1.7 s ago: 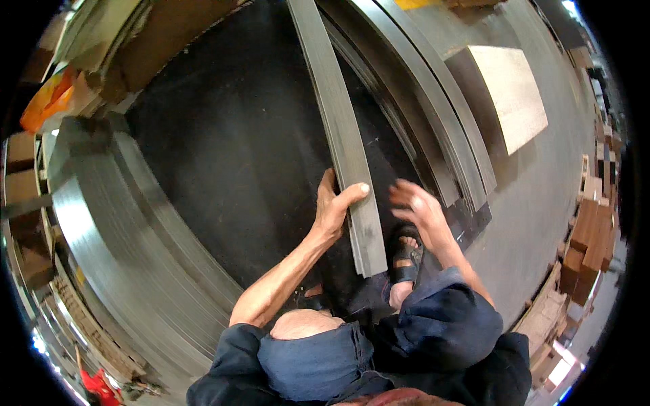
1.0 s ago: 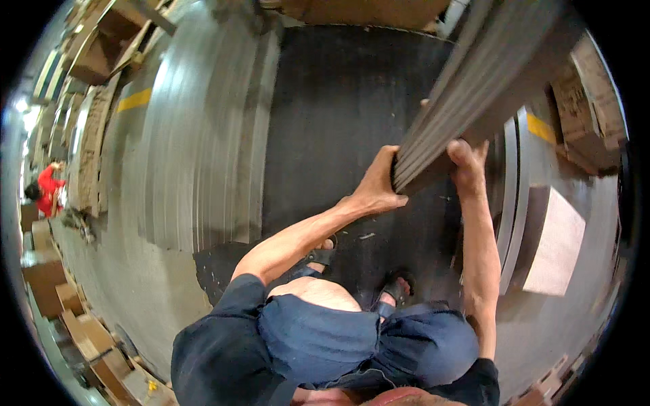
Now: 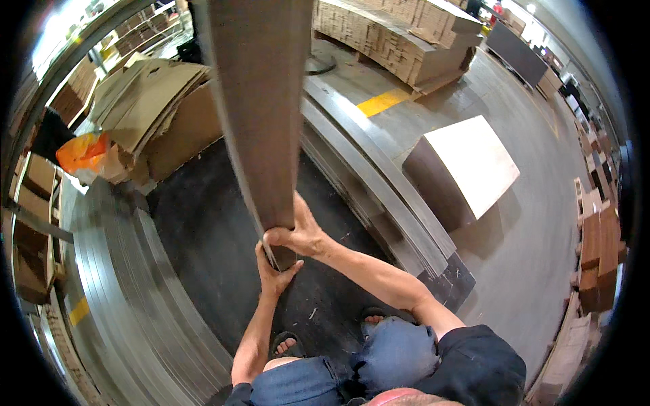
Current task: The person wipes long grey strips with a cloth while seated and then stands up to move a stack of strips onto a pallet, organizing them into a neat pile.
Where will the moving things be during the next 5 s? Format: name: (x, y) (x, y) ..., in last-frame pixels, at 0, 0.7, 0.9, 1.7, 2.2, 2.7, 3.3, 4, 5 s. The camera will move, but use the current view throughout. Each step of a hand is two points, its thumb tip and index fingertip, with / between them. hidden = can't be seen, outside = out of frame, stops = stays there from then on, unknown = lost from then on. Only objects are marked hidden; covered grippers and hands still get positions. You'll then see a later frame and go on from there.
bundle of long grey strips: (262, 112) (239, 143) (239, 206) (265, 283) (201, 309) (178, 316) (201, 348) (165, 310) (171, 298)
left hand: (302, 263)/(267, 238) (295, 323)/(257, 310) (282, 345)/(241, 332) (307, 369)/(272, 365) (283, 396)/(267, 388) (227, 387)/(237, 376) (226, 390)/(230, 390) (224, 389)/(232, 382) (277, 359)/(284, 349)
right hand: (259, 240)/(266, 175) (264, 218)/(238, 214) (267, 205)/(229, 221) (286, 260)/(266, 268) (188, 263)/(198, 270) (147, 252)/(163, 261) (154, 263)/(168, 257) (140, 266)/(160, 258) (332, 326)/(330, 323)

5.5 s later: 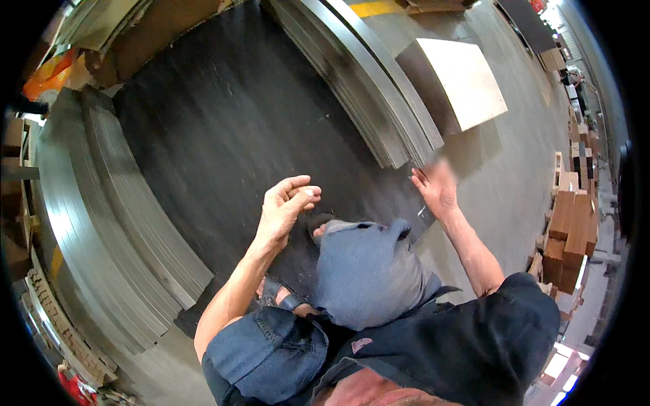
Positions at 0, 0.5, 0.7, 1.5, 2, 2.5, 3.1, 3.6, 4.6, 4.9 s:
bundle of long grey strips: (378, 76) (357, 48) (358, 44) (340, 54) (333, 65) (322, 73) (247, 118) (249, 113) (248, 140) (243, 143)
left hand: (312, 190)/(309, 179) (328, 139)/(317, 124) (369, 120)/(355, 114) (392, 128)/(378, 126) (380, 137)/(370, 131) (374, 144)/(362, 136) (284, 186)/(282, 187) (233, 236)/(220, 223) (272, 225)/(266, 218) (283, 241)/(251, 225)
right hand: (444, 163)/(427, 164) (424, 154)/(418, 156) (424, 154)/(419, 157) (405, 179)/(393, 181) (406, 167)/(407, 165) (387, 166)/(392, 156) (341, 165)/(327, 169) (311, 180)/(294, 188) (309, 249)/(306, 253) (300, 256)/(297, 259)

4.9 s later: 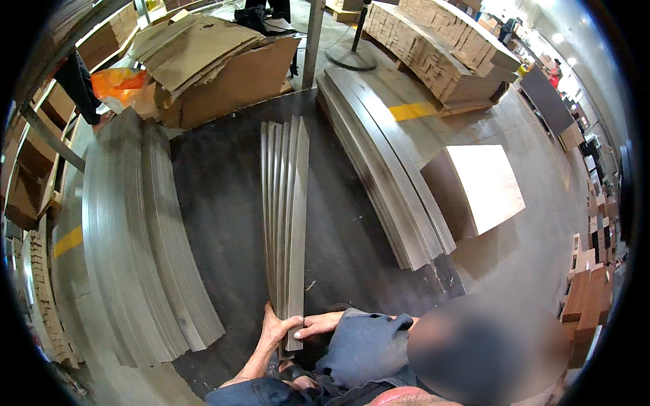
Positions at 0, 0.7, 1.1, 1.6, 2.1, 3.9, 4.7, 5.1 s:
bundle of long grey strips: (285, 228) (280, 206) (271, 233) (272, 237) (269, 242) (271, 242) (275, 218) (270, 226)
left hand: (300, 319)/(273, 299) (278, 291)/(248, 273) (272, 331)/(240, 322) (274, 343)/(252, 337) (277, 332)/(253, 322) (274, 328)/(258, 311) (279, 306)/(246, 284) (274, 317)/(239, 294)
right hand: (313, 335)/(309, 337) (289, 275)/(259, 259) (287, 272)/(253, 275) (290, 272)/(246, 267) (289, 275)/(245, 269) (289, 274)/(247, 272) (285, 280)/(250, 275) (289, 257)/(289, 222)

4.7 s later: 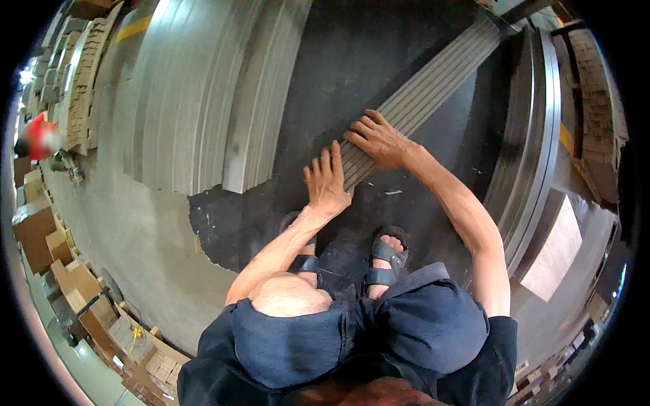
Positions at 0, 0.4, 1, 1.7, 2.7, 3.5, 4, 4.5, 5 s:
bundle of long grey strips: (414, 101) (405, 106) (414, 107) (342, 60) (293, 64) (265, 78) (276, 44) (264, 53) (268, 50)
left hand: (346, 186)/(333, 143) (337, 197)/(322, 150) (343, 213)/(328, 157) (316, 237)/(283, 173) (240, 202)/(254, 195) (218, 196)/(230, 193) (240, 198)/(256, 194) (227, 200)/(245, 195) (231, 215)/(245, 199)
right hand: (373, 166)/(345, 136) (408, 154)/(433, 120) (447, 119)/(416, 93) (362, 12)/(332, 32) outside outside/(261, 10) outside outside outside

